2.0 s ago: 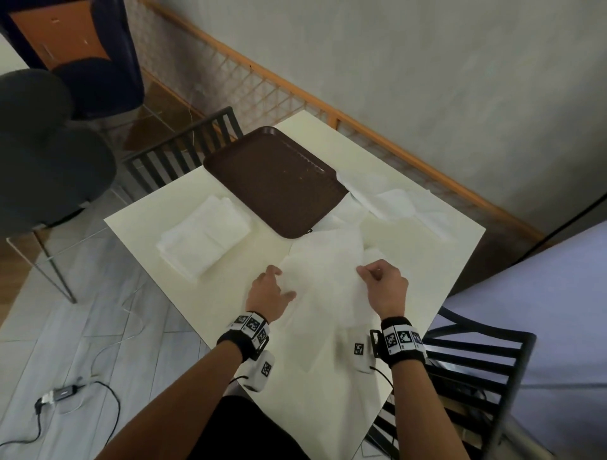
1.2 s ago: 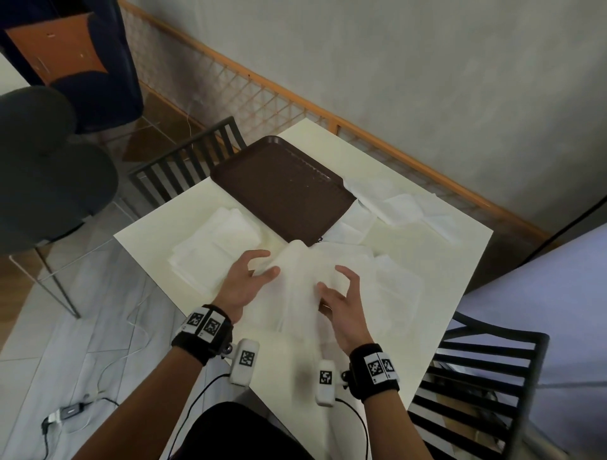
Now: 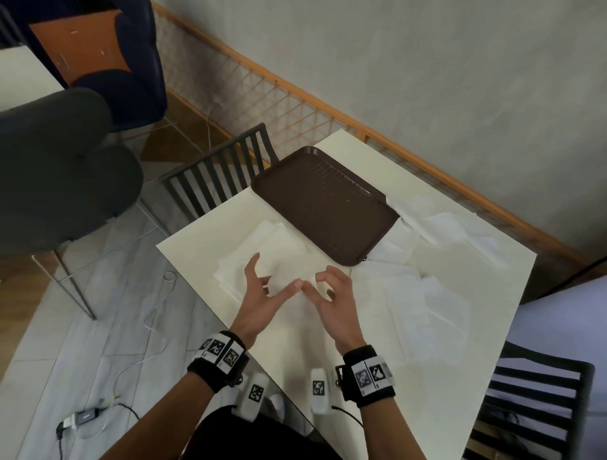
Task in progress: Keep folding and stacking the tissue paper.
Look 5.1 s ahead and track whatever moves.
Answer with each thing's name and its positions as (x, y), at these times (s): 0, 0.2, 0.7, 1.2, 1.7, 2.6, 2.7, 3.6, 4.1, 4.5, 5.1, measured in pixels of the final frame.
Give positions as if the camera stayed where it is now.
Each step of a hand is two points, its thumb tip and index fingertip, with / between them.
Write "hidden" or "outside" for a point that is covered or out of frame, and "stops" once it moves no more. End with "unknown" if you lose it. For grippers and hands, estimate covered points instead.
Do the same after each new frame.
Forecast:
white tissue sheet: (292, 280) (289, 298) (276, 253) (273, 257) (261, 263) stops
white tissue sheet: hidden hidden hidden hidden (374, 316) (382, 319) (385, 319) (381, 320) (377, 328) (394, 319) (386, 320)
left hand: (301, 281)/(262, 252) (279, 262)/(301, 274) (284, 234)/(280, 189) (274, 263)/(280, 253) (357, 296)/(356, 282) (370, 288)/(361, 288) (377, 291)/(367, 288) (355, 280)/(335, 290) (344, 305)/(331, 306) (354, 303)/(354, 304) (357, 291)/(341, 310)
right hand: (302, 281)/(310, 283) (289, 278)/(296, 274) (286, 272)/(297, 258) (272, 286)/(270, 279) (388, 305)/(386, 280) (403, 302)/(404, 294) (401, 305)/(403, 283) (409, 291)/(431, 309) (405, 301)/(432, 322) (432, 292)/(416, 298) (424, 307)/(433, 325)

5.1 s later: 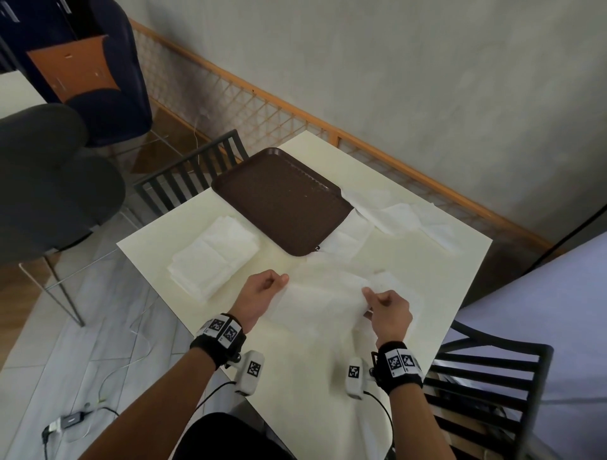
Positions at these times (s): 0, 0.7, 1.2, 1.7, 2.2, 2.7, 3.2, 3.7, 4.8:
white tissue sheet: (321, 302) (281, 251) (262, 265) (243, 269) (229, 278) (207, 242) (206, 244) stops
white tissue sheet: hidden hidden hidden hidden hidden hidden hidden (331, 296) (275, 281)
left hand: (288, 273)/(275, 292) (245, 217)/(248, 234) (227, 259)/(236, 254) (217, 246)/(223, 247) (206, 257)/(207, 260) (206, 249)/(201, 257) (198, 263)/(188, 250) (265, 293)/(263, 281) (255, 278)/(250, 264)
right hand: (365, 290)/(373, 306) (329, 254)/(321, 264) (301, 259)/(296, 252) (300, 273)/(285, 272) (252, 268)/(263, 237) (232, 229)/(236, 210) (237, 228)/(239, 220) (360, 293)/(365, 286) (291, 281)/(300, 261)

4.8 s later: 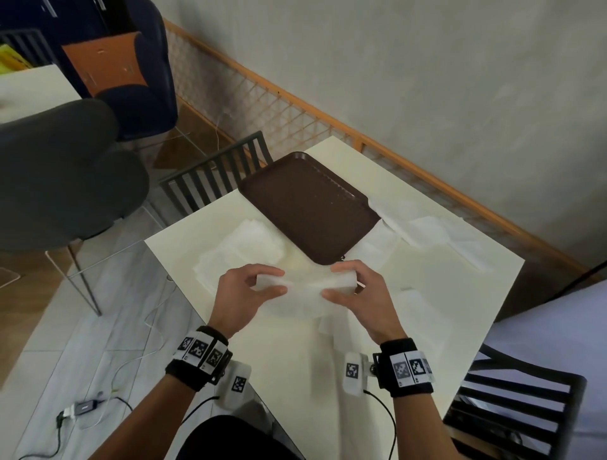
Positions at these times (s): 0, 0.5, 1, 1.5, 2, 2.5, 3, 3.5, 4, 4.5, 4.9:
white tissue sheet: (306, 292) (263, 277) (243, 258) (239, 256) (239, 256) (239, 256) (239, 256) hidden hidden hidden hidden
white tissue sheet: hidden hidden hidden (355, 298) (357, 310) (335, 292) (304, 285) (265, 266) (229, 259) (236, 258) (236, 258)
white tissue sheet: hidden hidden hidden hidden (330, 365) (330, 365) (330, 365) (330, 365) (330, 365) (330, 365) (331, 345)
left hand: (286, 289)/(282, 274) (229, 272)/(223, 281) (216, 266)/(207, 265) (278, 306)/(278, 299) (328, 282)/(322, 277) (298, 283)/(296, 276) (258, 281)/(270, 280) (249, 261)/(249, 259) (209, 265)/(211, 265) (303, 313)/(295, 301) (311, 322)/(311, 320)
right hand: (323, 294)/(333, 273) (294, 255)/(302, 251) (272, 241)/(274, 232) (357, 288)/(362, 271) (349, 280)/(360, 287) (349, 296)/(351, 282) (346, 283)/(341, 279) (311, 246)/(304, 242) (261, 251)/(258, 244) (338, 325)/(338, 300) (341, 320)/(349, 320)

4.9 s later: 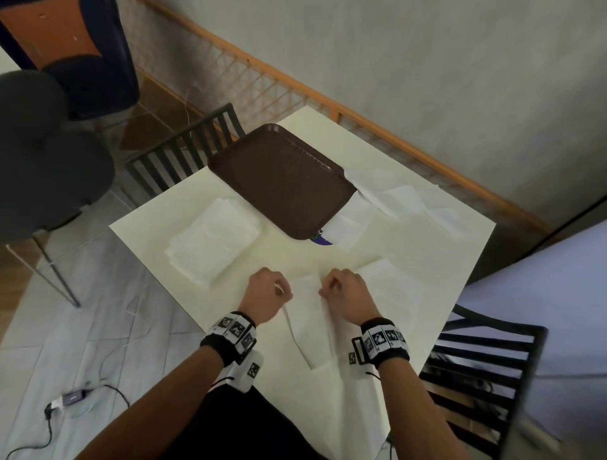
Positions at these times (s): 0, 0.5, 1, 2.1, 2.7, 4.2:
white tissue sheet: (310, 318) (273, 273) (222, 240) (219, 241) (219, 241) hidden
white tissue sheet: (394, 289) (394, 289) (394, 289) (374, 297) (357, 287) (208, 237)
left hand: (289, 297)/(289, 295) (270, 259)/(270, 218) (206, 223)/(204, 240) (316, 284)/(315, 280) (331, 270)/(327, 265) (192, 260)/(185, 247)
right hand: (320, 293)/(327, 292) (260, 273)/(266, 241) (250, 202)/(253, 209) (390, 287)/(409, 268) (368, 277)/(372, 261) (247, 221)/(239, 215)

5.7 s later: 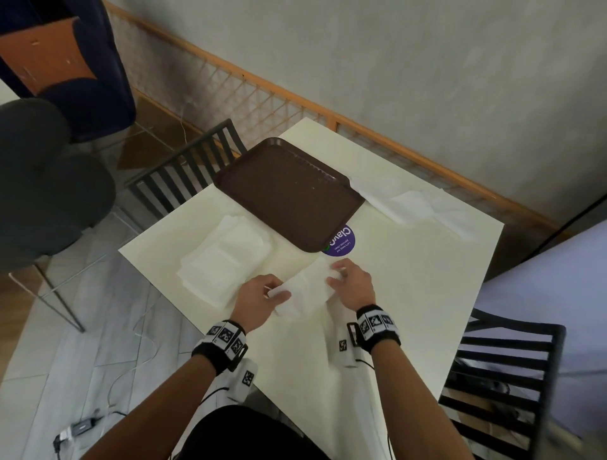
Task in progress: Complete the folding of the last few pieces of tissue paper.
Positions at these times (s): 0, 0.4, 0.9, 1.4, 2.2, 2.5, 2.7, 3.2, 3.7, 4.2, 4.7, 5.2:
white tissue sheet: (308, 286) (301, 266) (289, 265) (286, 252) (241, 244) (231, 248) (227, 253) (221, 258) stops
white tissue sheet: (393, 201) (393, 201) (393, 201) (393, 201) (393, 201) (393, 201) (393, 201) (393, 201) (382, 193) (372, 269) (351, 307) (358, 271)
white tissue sheet: (455, 218) (455, 218) (455, 218) (455, 218) (455, 218) (455, 218) (455, 218) (455, 218) (447, 204) (437, 258) (327, 322) (327, 322)
left hand: (289, 294)/(282, 291) (279, 263)/(251, 215) (259, 255)/(257, 245) (247, 251)/(244, 248) (195, 200)/(195, 208) (180, 230)/(177, 247) (184, 254)/(179, 266) (267, 257)/(264, 249) (362, 274)/(364, 271) (354, 261)/(347, 268) (305, 286)/(294, 279) (354, 279)/(331, 242)
right hand: (327, 278)/(331, 270) (339, 235)/(341, 235) (310, 260)/(313, 247) (291, 267)/(306, 254) (281, 217)/(284, 235) (260, 229)/(271, 220) (255, 228)/(255, 221) (350, 229)/(355, 223) (403, 215)/(398, 209) (403, 290)/(397, 284) (411, 291)/(430, 265) (387, 278)/(396, 278)

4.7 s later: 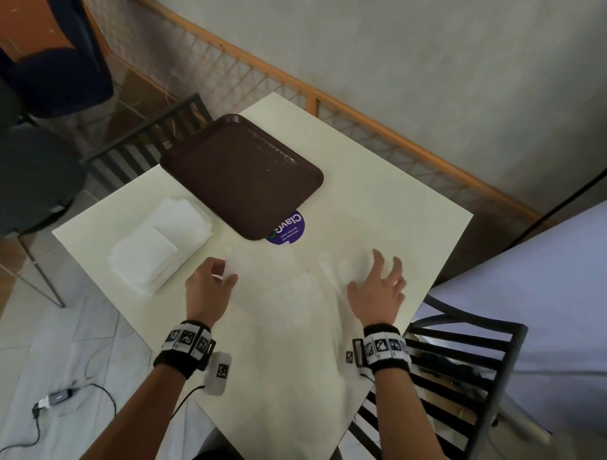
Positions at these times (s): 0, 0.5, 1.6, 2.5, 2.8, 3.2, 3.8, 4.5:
white tissue sheet: (285, 299) (278, 263) (245, 251) (238, 293) (242, 291) (237, 297) (208, 278) (209, 272)
left hand: (235, 275)/(225, 267) (257, 274)/(242, 231) (195, 250)/(200, 239) (184, 287)/(198, 280) (181, 285)/(199, 283) (196, 281)/(198, 272) (171, 242)/(182, 238) (171, 239)/(170, 243)
right hand: (353, 285)/(376, 257) (289, 274)/(298, 275) (267, 243)/(282, 245) (277, 284)/(259, 276) (279, 275)/(265, 269) (259, 283)/(267, 275) (205, 241)/(218, 260) (215, 239)/(228, 255)

